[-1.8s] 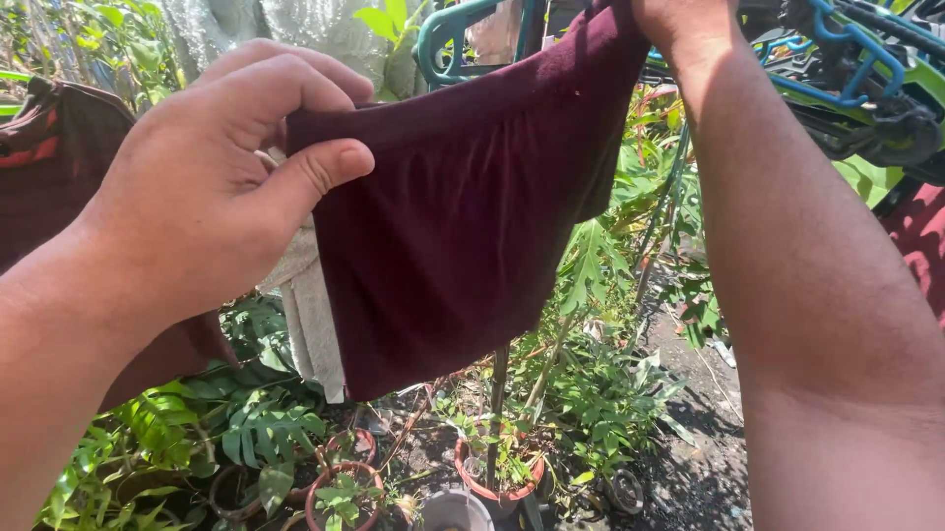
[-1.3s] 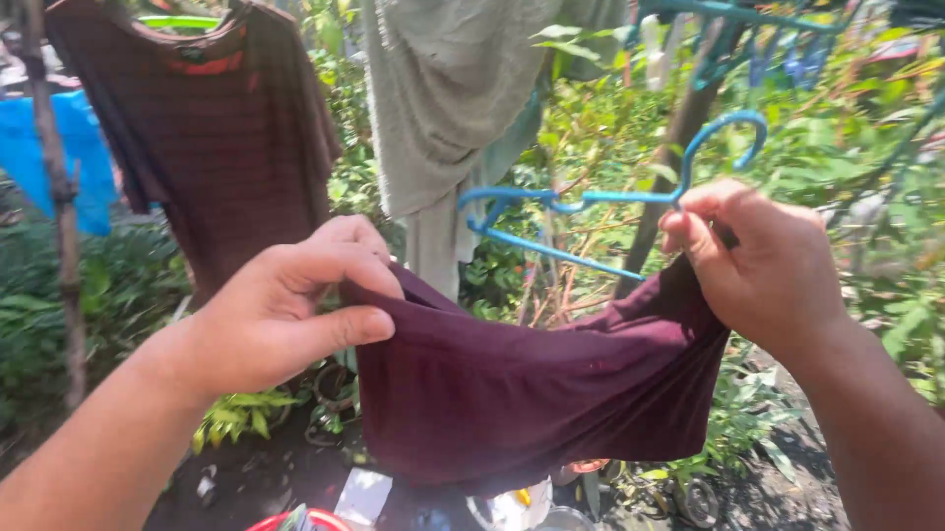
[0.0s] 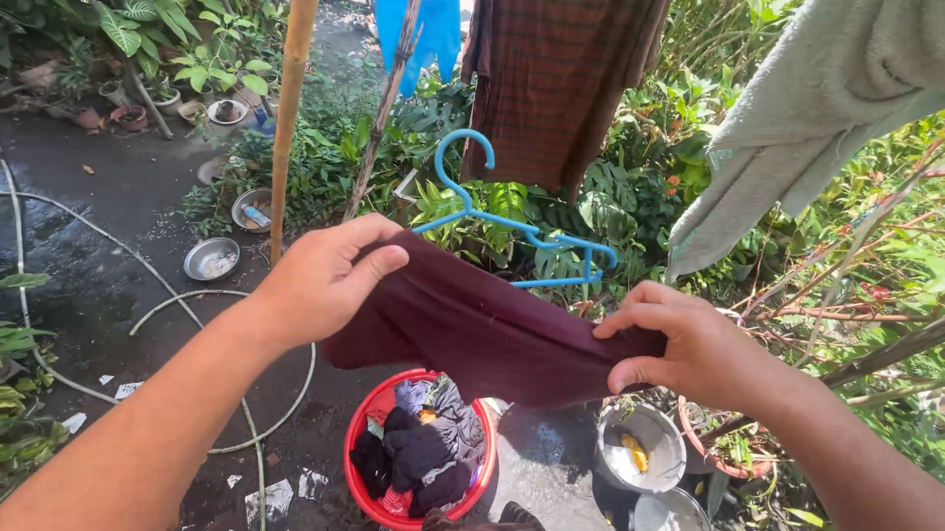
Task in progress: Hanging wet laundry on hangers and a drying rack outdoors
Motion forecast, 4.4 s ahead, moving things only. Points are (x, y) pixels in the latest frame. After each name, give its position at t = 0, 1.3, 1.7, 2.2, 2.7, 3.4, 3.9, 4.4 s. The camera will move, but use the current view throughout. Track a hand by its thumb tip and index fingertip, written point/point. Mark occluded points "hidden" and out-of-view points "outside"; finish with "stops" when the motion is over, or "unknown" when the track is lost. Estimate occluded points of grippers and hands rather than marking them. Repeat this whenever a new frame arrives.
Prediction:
maroon underwear: (480, 332) (456, 338) (503, 340) (497, 337) (469, 296) outside outside (597, 49)
blue plastic hanger: (495, 229) (481, 248) (504, 246) (524, 229) (484, 183) hidden hidden hidden
left hand: (402, 257)/(405, 263) (368, 238)/(384, 249) (434, 306)/(435, 286) (448, 286)/(430, 270) (423, 245)/(415, 251) outside outside (489, 96)/(474, 117)
right hand: (609, 383)/(599, 343) (575, 312)/(566, 315) (593, 299)/(579, 291) (585, 305)/(581, 266) (591, 230)/(578, 219) unknown

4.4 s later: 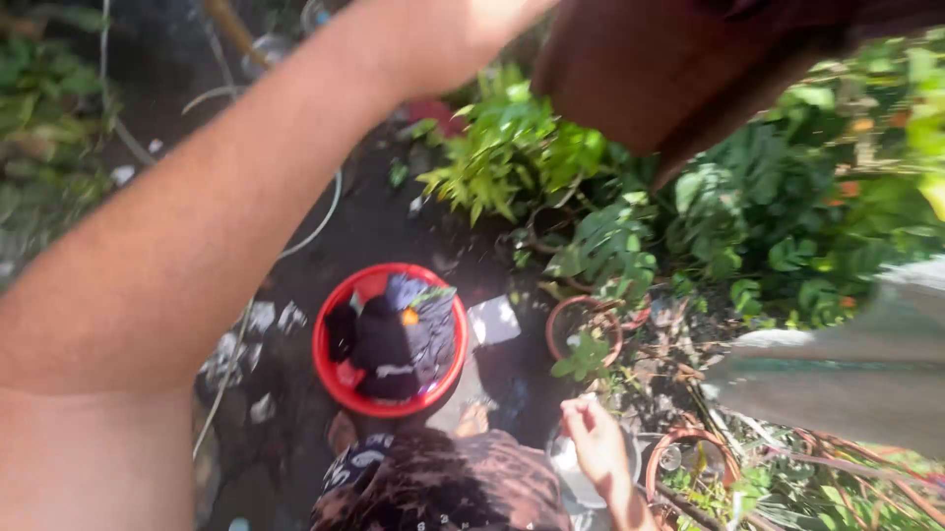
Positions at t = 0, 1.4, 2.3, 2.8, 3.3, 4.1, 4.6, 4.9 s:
red shorts: hidden (372, 292) (372, 292) (372, 292) (372, 292) (384, 324) (264, 394) (197, 383)
dark grey garment: (431, 339) (431, 339) (425, 334) (433, 319) stops
left hand: (535, 39)/(491, 72) (319, 435)/(329, 434) (343, 422)/(354, 423) (336, 433)/(348, 436) (345, 435)/(355, 435) (330, 421)/(343, 421) (255, 382)/(261, 366) (187, 384)/(198, 363)
right hand: (568, 411)/(564, 417) (399, 399)/(402, 398) (416, 335)/(413, 312) (393, 394)/(402, 394) (376, 332)/(380, 326) (389, 337)/(392, 323) (263, 430)/(269, 394) (182, 395)/(218, 359)

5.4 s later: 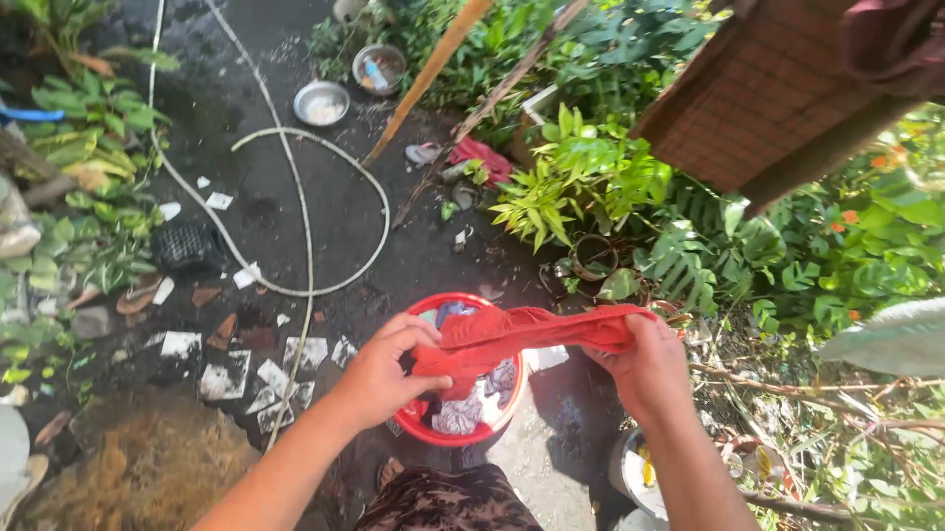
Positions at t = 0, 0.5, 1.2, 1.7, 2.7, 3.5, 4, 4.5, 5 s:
red shorts: (517, 336) (665, 385) (796, 420) (624, 387) (665, 375) (687, 466) (778, 520) (915, 520) (874, 479)
left hand: (452, 385)/(436, 359) (544, 332)/(567, 314) (623, 275)/(641, 281) (496, 289)/(507, 297) (624, 430)/(612, 386) (716, 454)/(715, 440) (797, 450)/(799, 478) outside (827, 471)/(825, 456)
right hand: (629, 318)/(627, 319) (835, 340)/(836, 324) outside (766, 384)/(762, 400) (767, 361)/(769, 361) (726, 448)/(706, 453) outside outside (763, 476)/(772, 489)

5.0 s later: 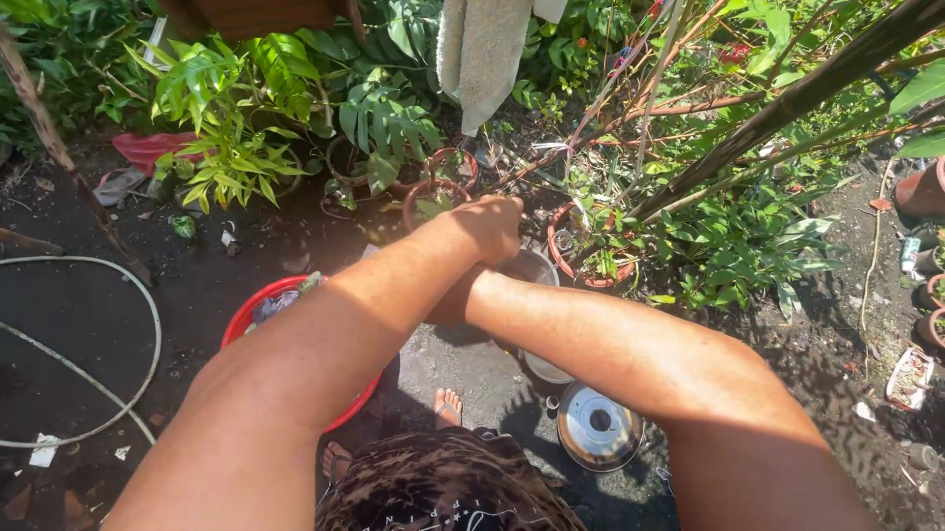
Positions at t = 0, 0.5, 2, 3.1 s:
red shorts: (472, 256) (485, 229) (152, 429) (449, 412)
left hand: (512, 244)/(510, 230) (513, 217)/(498, 222) (156, 361)/(166, 341) (263, 253)/(302, 251)
right hand: (423, 314)/(440, 315) (439, 296)/(442, 297) (191, 335)/(214, 316) (637, 453)/(640, 387)

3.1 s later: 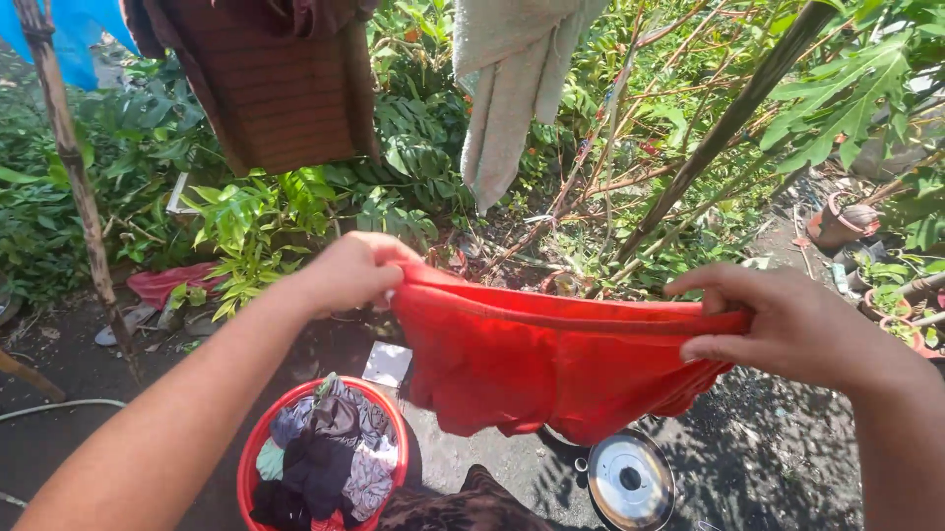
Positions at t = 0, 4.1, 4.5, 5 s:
red shorts: (554, 361) (457, 264) (478, 280) (417, 327)
black plastic hanger: hidden outside (763, 350) (561, 253)
left hand: (393, 279)/(417, 277) (463, 283)/(457, 236) (479, 267)/(476, 204) (412, 309)/(423, 225)
right hand: (691, 346)/(679, 306) outside (780, 412)/(802, 399) (500, 336)/(505, 327)

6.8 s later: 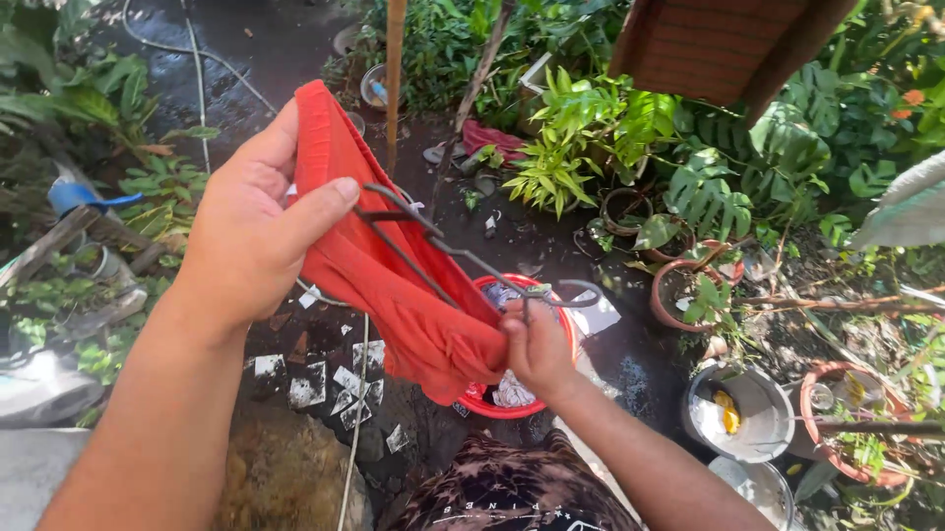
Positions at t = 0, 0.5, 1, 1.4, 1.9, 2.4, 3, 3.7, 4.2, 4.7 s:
red shorts: (391, 273) (441, 274) (583, 302) (609, 297) (588, 265) (558, 323) (633, 347) (579, 365) (572, 329) (569, 336)
black plastic hanger: (458, 265) (519, 269) (601, 224) (670, 216) (669, 221) (663, 246) (644, 292) (594, 282) (595, 265) (586, 262)
left hand: (350, 182)/(351, 97) (381, 180)/(384, 144) (499, 296)/(495, 286) (572, 296)/(577, 288) (544, 283)/(553, 281) (470, 309)/(486, 291) (549, 298)/(556, 264) (520, 273)/(520, 265) (512, 259)/(515, 256) (498, 254)/(496, 248)
right hand: (512, 322)/(507, 313) (557, 306)/(549, 276) (621, 280)/(607, 275) (677, 315)/(676, 308) (662, 292)/(652, 297) (676, 311)/(667, 319) (695, 358)/(690, 378) (721, 381)/(713, 378) (705, 339)/(695, 319) (675, 334)/(675, 323)

